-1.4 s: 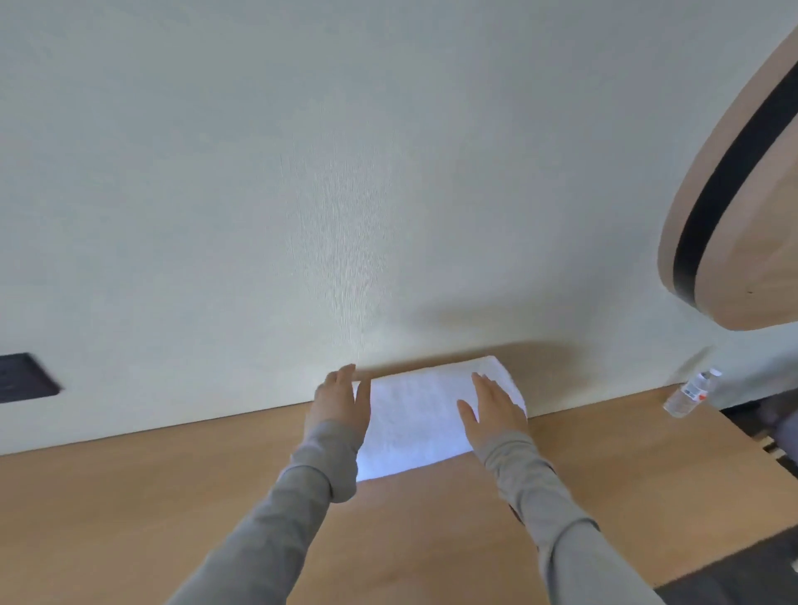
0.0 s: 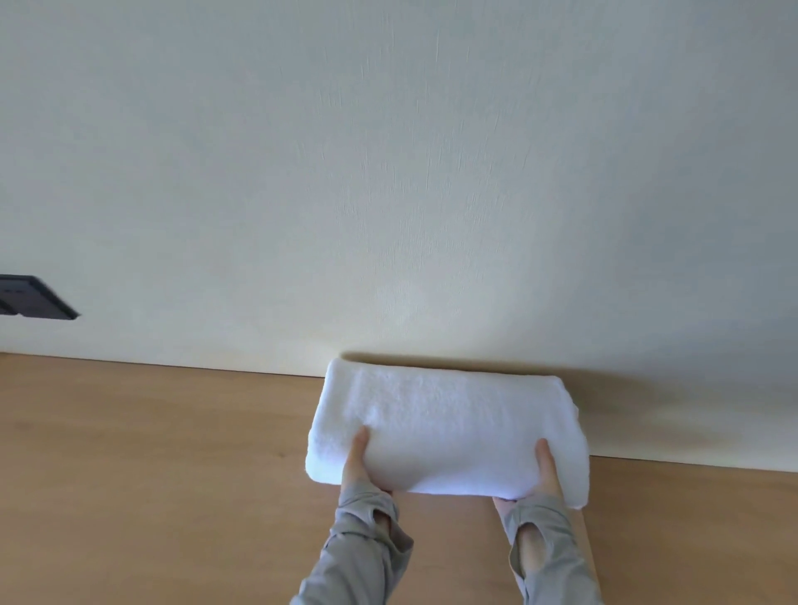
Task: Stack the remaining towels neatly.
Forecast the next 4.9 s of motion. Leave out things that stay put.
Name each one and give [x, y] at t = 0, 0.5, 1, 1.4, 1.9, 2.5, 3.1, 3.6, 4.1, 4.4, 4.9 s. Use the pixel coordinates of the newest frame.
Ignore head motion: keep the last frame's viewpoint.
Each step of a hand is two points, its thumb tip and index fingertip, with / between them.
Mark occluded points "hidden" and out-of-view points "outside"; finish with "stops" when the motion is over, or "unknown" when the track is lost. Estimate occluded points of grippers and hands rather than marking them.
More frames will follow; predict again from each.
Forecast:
folded white towel: [446, 428] [229, 455] outside hidden hidden hidden outside outside outside outside outside

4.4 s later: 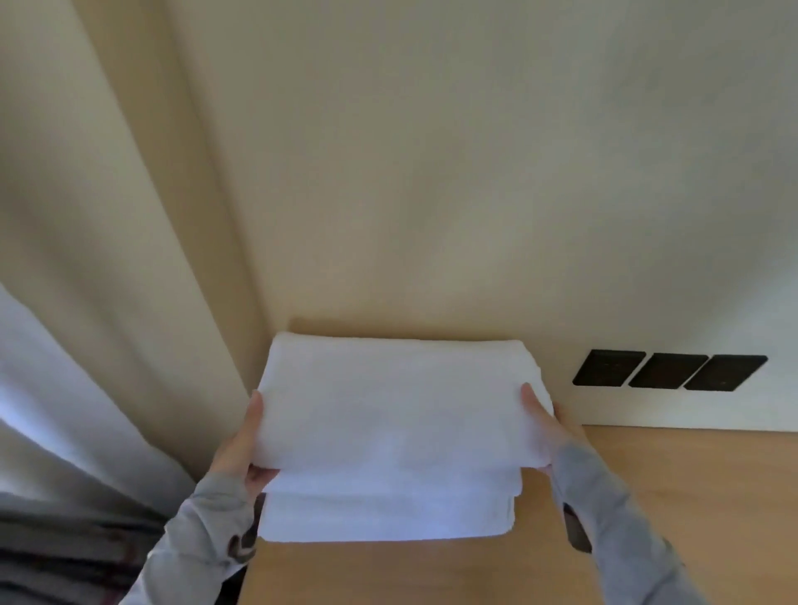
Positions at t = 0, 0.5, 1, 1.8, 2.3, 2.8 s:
folded white towel: [401, 402] [398, 385] [385, 405] [394, 407] stops
left hand: [266, 397]/[271, 418] [287, 354]/[277, 369] [276, 375]/[268, 389] [378, 378]/[368, 344] [321, 379]/[304, 341] [334, 374]/[326, 349]
right hand: [516, 385]/[528, 401] [517, 359]/[539, 360] [500, 374]/[525, 380] [417, 376]/[428, 344] [473, 378]/[482, 351] [443, 363]/[446, 336]

